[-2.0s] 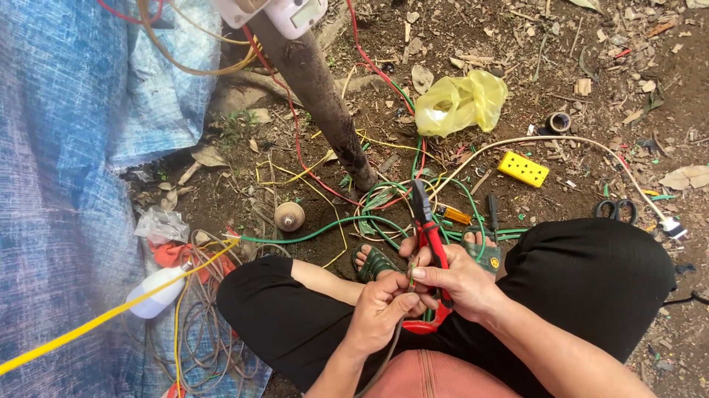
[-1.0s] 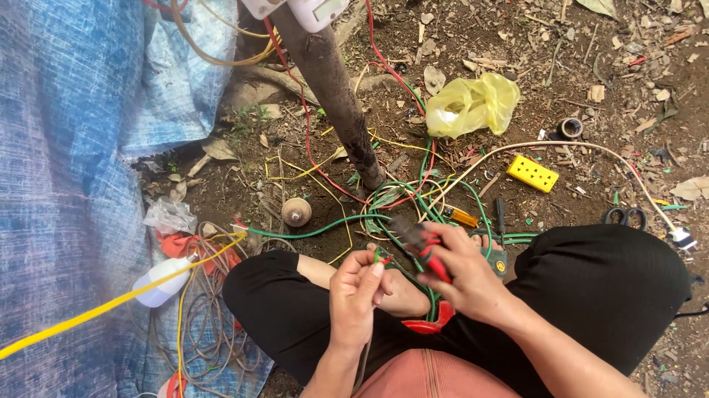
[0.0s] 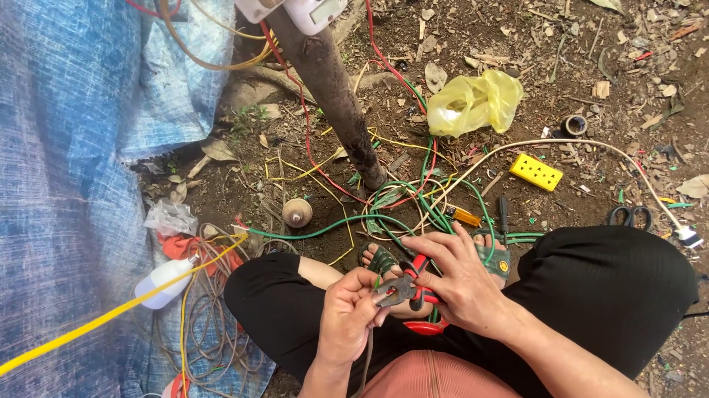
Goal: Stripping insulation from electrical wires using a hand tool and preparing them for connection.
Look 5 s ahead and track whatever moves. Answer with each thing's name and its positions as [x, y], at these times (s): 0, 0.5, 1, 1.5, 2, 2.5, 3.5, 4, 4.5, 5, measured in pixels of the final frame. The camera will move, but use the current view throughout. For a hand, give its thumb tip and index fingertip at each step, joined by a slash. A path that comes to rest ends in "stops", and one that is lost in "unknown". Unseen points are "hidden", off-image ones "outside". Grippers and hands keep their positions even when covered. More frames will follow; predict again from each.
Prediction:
red-handled pliers: [412, 284] [417, 292] [412, 297] [414, 300] [403, 289] [412, 299] [397, 305] [394, 301] [401, 298] [397, 306]
gray cable with red and green cores: [370, 341] [371, 345] [371, 355] [373, 359] [364, 366] [371, 358] [362, 376] [363, 371] [354, 381] [359, 369]
left hand: [380, 297]/[382, 288] [381, 306]/[384, 297] [381, 305]/[387, 307] [379, 308]/[383, 310] [379, 305]/[380, 299] [383, 321]/[379, 307] [381, 304]/[358, 311] [381, 297]/[359, 302] [395, 309]/[385, 300] [389, 301]/[378, 305]
right hand: [426, 292]/[403, 270] [419, 293]/[424, 282] [427, 292]/[404, 276] [421, 296]/[424, 285] [423, 296]/[401, 276] [420, 296]/[416, 284] [405, 338]/[386, 329] [405, 335]/[387, 330] [411, 314]/[393, 302] [419, 337]/[395, 337]

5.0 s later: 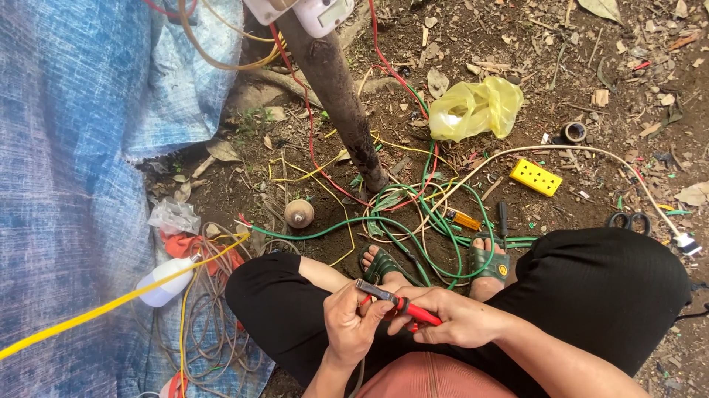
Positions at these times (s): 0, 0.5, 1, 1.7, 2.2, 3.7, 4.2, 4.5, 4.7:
red-handled pliers: [401, 306] [405, 309] [405, 299] [400, 283] [407, 291] [412, 282] [414, 288] stops
gray cable with red and green cores: [362, 368] [363, 361] [378, 352] [370, 343] [375, 343] [365, 345] [357, 354] stops
left hand: [393, 301]/[382, 305] [391, 310]/[373, 318] [393, 297]/[373, 315] [376, 289]/[375, 279] [375, 299]/[381, 301] [365, 300]/[370, 288] [361, 310]/[374, 306] stops
right hand: [423, 338]/[399, 337] [428, 350]/[404, 345] [435, 332]/[405, 330] [419, 314]/[393, 290] [422, 303]/[396, 277] [425, 283]/[410, 267] [431, 285]/[412, 266] [440, 290]/[430, 277] [439, 288]/[432, 279]

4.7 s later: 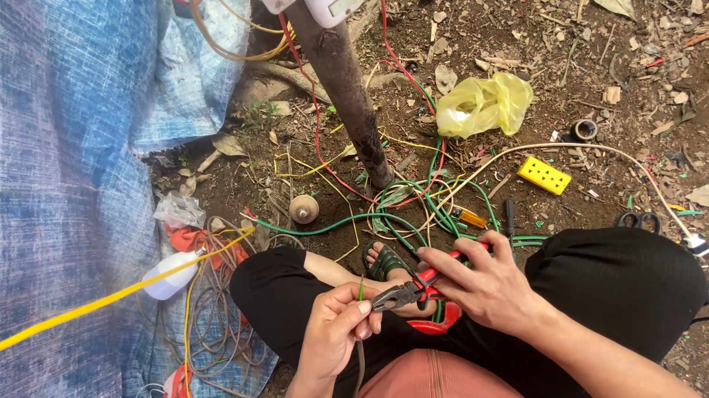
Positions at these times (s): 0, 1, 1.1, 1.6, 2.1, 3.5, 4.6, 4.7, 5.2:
red-handled pliers: [421, 287] [425, 285] [424, 285] [418, 277] [462, 233] [422, 281] [449, 246] [431, 265] [422, 278]
gray cable with red and green cores: [361, 352] [365, 352] [365, 352] [362, 371] [376, 282] [380, 349] [378, 343] stops
left hand: [366, 306]/[379, 298] [369, 307]/[379, 301] [368, 305]/[380, 301] [388, 290]/[375, 281] [386, 288]/[388, 274] [369, 301]/[384, 290] [369, 291]/[380, 282] [370, 290]/[381, 282] [376, 299]/[388, 291]
right hand: [442, 285]/[435, 275] [445, 281]/[447, 277] [444, 281]/[447, 278] [434, 279]/[440, 277] [463, 255]/[446, 238] [440, 282]/[435, 269] [453, 262]/[447, 248] [441, 272]/[436, 262] [441, 280]/[436, 265]

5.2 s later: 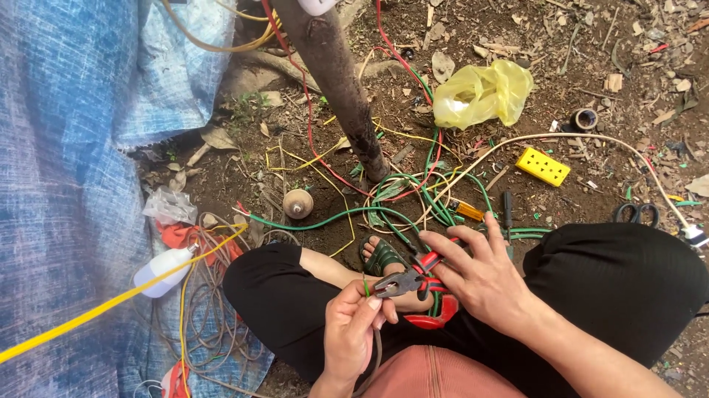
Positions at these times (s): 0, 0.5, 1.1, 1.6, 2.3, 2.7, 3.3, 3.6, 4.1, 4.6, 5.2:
red-handled pliers: [422, 276] [419, 281] [418, 282] [418, 283] [420, 287] [420, 278] [454, 231] [421, 276] [420, 280] stops
gray cable with red and green cores: [378, 343] [377, 350] [375, 346] [373, 347] [375, 351] [367, 374] [369, 366] [367, 368] [363, 294] [364, 297] [366, 356]
left hand: [375, 299]/[387, 291] [388, 317]/[382, 297] [387, 305]/[379, 296] [387, 306]/[379, 298] [387, 306]/[379, 298] [389, 285]/[380, 296] [377, 286]/[387, 279] [373, 291]/[382, 283] [372, 298]/[382, 296] [373, 301]/[384, 294] [371, 304]/[382, 295]
right hand: [441, 278]/[436, 263] [438, 282]/[434, 268] [437, 287]/[427, 268] [439, 285]/[430, 269] [438, 284]/[438, 274] [441, 279]/[441, 274] [464, 249]/[452, 223] [435, 283]/[431, 266] [436, 280]/[427, 261] [436, 281]/[429, 266] [438, 283]/[431, 269]

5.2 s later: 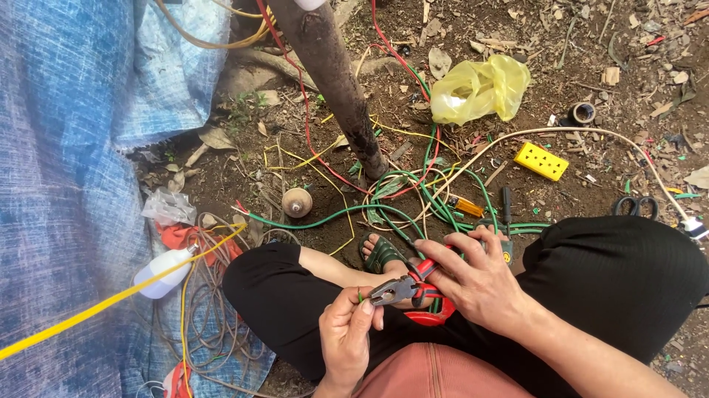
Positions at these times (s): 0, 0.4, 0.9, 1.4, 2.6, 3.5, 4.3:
gray cable with red and green cores: [364, 356] [365, 301] [370, 346] [365, 373] [361, 379] [365, 371] [367, 362]
left hand: [369, 304]/[380, 295] [372, 306]/[383, 296] [369, 307]/[381, 296] [396, 295]/[384, 281] [394, 317]/[383, 304] [396, 305]/[381, 300] [394, 300]/[379, 298]

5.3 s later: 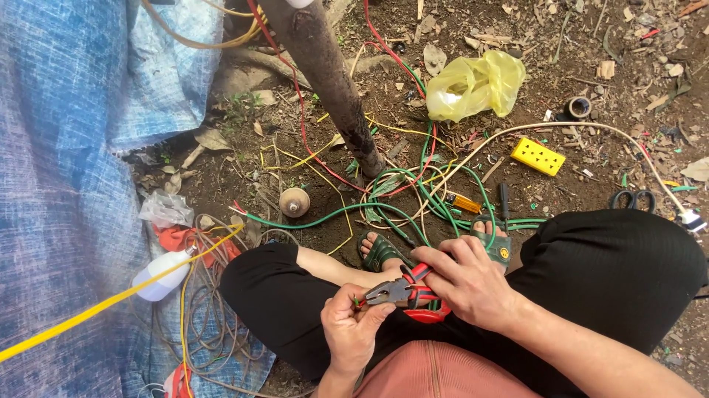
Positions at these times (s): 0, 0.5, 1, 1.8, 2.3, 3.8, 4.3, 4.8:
red-handled pliers: [413, 287] [412, 279] [410, 261] [460, 212] [442, 242] [451, 249] [436, 270] [442, 264]
gray cable with red and green cores: [361, 378] [363, 374] [364, 356] [380, 276] [403, 279] [419, 268] [410, 273] [420, 269]
left hand: [394, 305]/[378, 305] [390, 288]/[376, 297] [385, 265]/[375, 275] [392, 280]/[398, 271] [409, 287]/[411, 286] [417, 278]/[423, 263] [410, 261]/[419, 262] [416, 269]/[417, 267]
right hand: [429, 286]/[427, 271] [429, 280]/[430, 271] [435, 273]/[429, 264] [451, 247]/[441, 202] [423, 288]/[417, 274] [426, 274]/[425, 265] [420, 281]/[421, 269] [421, 281]/[422, 270]

